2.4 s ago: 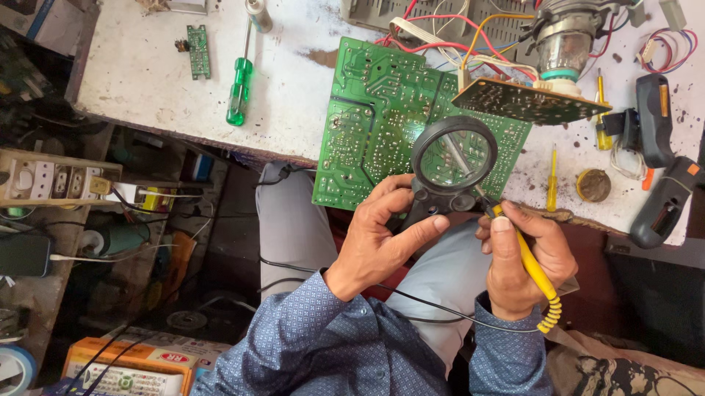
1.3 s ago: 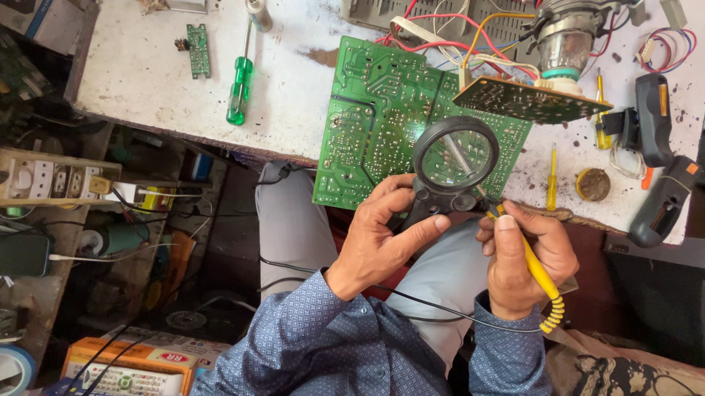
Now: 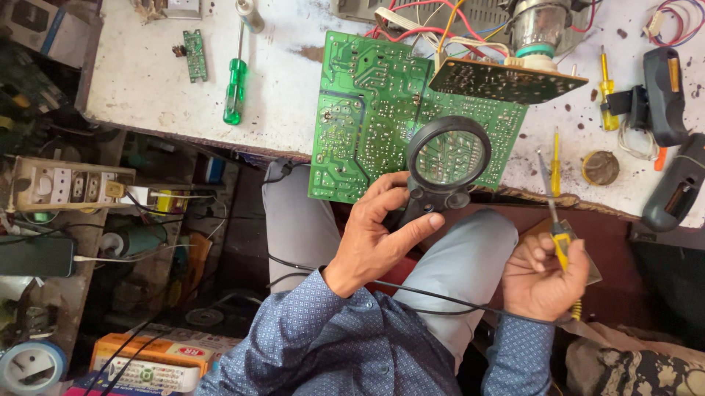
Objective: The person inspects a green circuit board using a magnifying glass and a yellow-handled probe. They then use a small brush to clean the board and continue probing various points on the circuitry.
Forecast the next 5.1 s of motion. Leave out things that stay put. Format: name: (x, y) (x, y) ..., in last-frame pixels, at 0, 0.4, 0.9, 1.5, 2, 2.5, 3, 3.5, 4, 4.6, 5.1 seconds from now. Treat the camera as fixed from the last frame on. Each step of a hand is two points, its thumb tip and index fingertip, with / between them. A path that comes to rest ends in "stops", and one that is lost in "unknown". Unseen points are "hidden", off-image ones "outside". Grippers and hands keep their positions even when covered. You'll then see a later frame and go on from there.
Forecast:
black magnifying glass: (444, 169) (440, 172) (403, 161) (402, 160) (400, 158) (397, 158) (389, 164) (394, 164) (396, 160) stops
yellow-handled soldering iron: (562, 244) (563, 240) (554, 234) (532, 231) (518, 237) (506, 235) (608, 230) (576, 214) (476, 192) (459, 185) (463, 190)
small thin yellow screwdriver: (555, 167) (555, 167) (555, 167) (555, 167) (555, 167) (555, 167) (555, 167) (544, 171) (413, 149) (404, 152) (404, 155)
left hand: (438, 224)/(420, 208) (436, 224)/(421, 208) (404, 215)/(389, 207) (400, 215)/(386, 206) (400, 213)/(383, 206) (396, 213)/(387, 199) (397, 214)/(395, 198) (394, 217)/(376, 212) (394, 218)/(386, 202) stops
right hand: (585, 244)/(563, 242) (591, 240)/(560, 243) (576, 237)/(553, 238) (550, 231)/(534, 231) (522, 236)/(519, 226) (506, 228)/(510, 214) (582, 208)/(592, 205) (538, 191)/(561, 190) (422, 181)/(465, 175) (417, 184)/(453, 166) (414, 192)/(456, 172)

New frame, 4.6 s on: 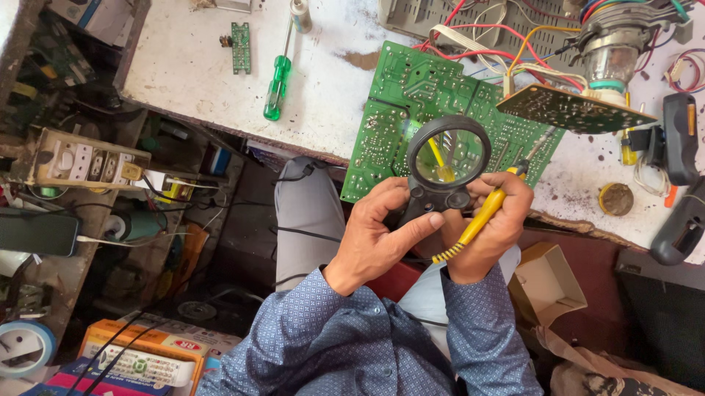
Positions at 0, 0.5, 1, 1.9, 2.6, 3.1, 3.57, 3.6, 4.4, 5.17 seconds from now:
yellow-handled soldering iron: (496, 198) (498, 203) (494, 203) (631, 240) (530, 257) (517, 236) (516, 229) stops
small thin yellow screwdriver: (441, 162) (441, 164) (442, 164) (589, 195) (583, 197) stops
left hand: (437, 221)/(425, 208) (437, 223)/(425, 209) (436, 223)/(423, 210) (436, 219)/(432, 206) (437, 222)/(411, 217) (435, 223)/(425, 207) stops
right hand: (453, 194)/(491, 179) (448, 201)/(492, 186) (448, 194)/(486, 187) (599, 210)/(620, 219) (523, 256)/(535, 231) (505, 221)/(506, 205) (504, 214)/(503, 201) stops

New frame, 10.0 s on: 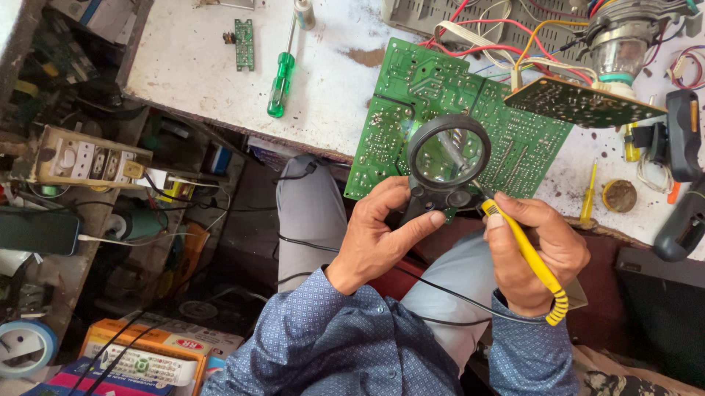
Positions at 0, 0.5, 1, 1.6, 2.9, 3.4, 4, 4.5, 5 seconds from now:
black magnifying glass: (445, 167) (444, 167) (443, 169) (435, 176) (449, 190) (465, 191) stops
yellow-handled soldering iron: (511, 231) (511, 231) (524, 238) (528, 245) (538, 259) (542, 260) (540, 258) (522, 259) (518, 259)
left hand: (440, 222)/(430, 206) (441, 221)/(428, 206) (439, 222)/(428, 208) (431, 226)/(421, 212) (442, 239)/(428, 226) (457, 241)/(447, 221) (460, 240)/(446, 222) (458, 239)/(442, 223) (457, 239)/(448, 218)
right hand: (500, 214)/(503, 196) (498, 215)/(501, 197) (512, 220)/(515, 214) (525, 233)/(525, 226) (541, 248)/(533, 241) (548, 250)/(541, 246) (550, 246)/(539, 240) (513, 247)/(517, 237) (505, 245)/(513, 233)

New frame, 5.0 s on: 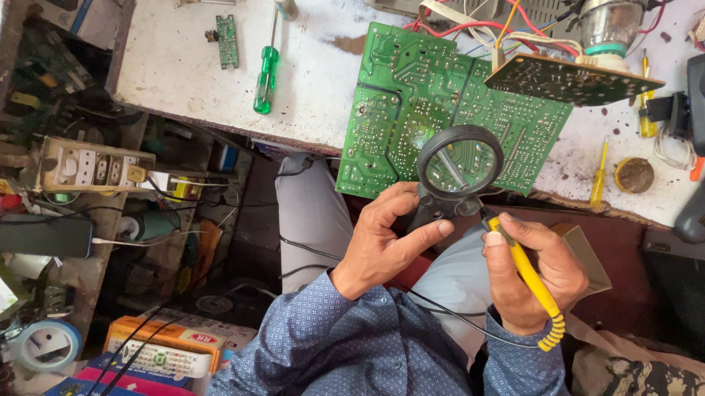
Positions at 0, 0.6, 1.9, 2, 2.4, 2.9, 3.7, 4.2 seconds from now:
yellow-handled soldering iron: (512, 249) (512, 249) (639, 272) (634, 267) (625, 260) (634, 255) (683, 270) (683, 283)
right hand: (499, 234)/(507, 221) (495, 236)/(509, 221) (636, 247)/(639, 242) (625, 248)/(630, 239) (614, 241)/(622, 234) (623, 234)/(631, 228) (685, 243)/(682, 248) (692, 258)/(683, 264)

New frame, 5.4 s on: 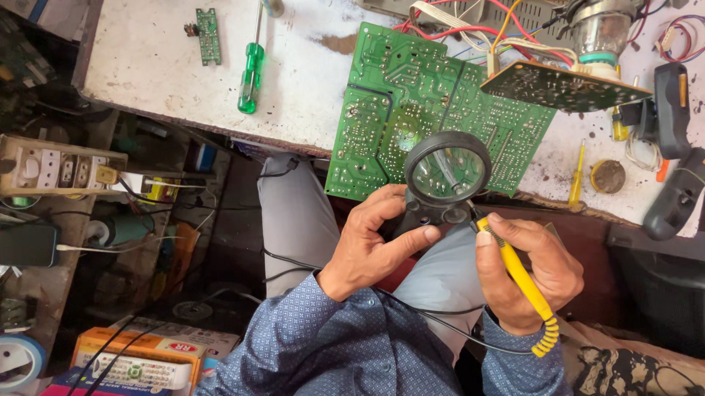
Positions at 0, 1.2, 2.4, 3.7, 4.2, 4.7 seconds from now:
black magnifying glass: (443, 185) (442, 183) (448, 183) (440, 195) stops
yellow-handled soldering iron: (503, 250) (500, 245) (509, 253) (526, 264) (517, 263) (513, 259)
left hand: (435, 237)/(430, 212) (436, 236)/(430, 212) (439, 234)/(431, 212) (433, 243)/(424, 227) stops
right hand: (487, 231)/(499, 217) (486, 225)/(495, 213) (500, 239)/(509, 232) (517, 251)/(518, 244) (505, 251)/(510, 244) (508, 247)/(509, 239)

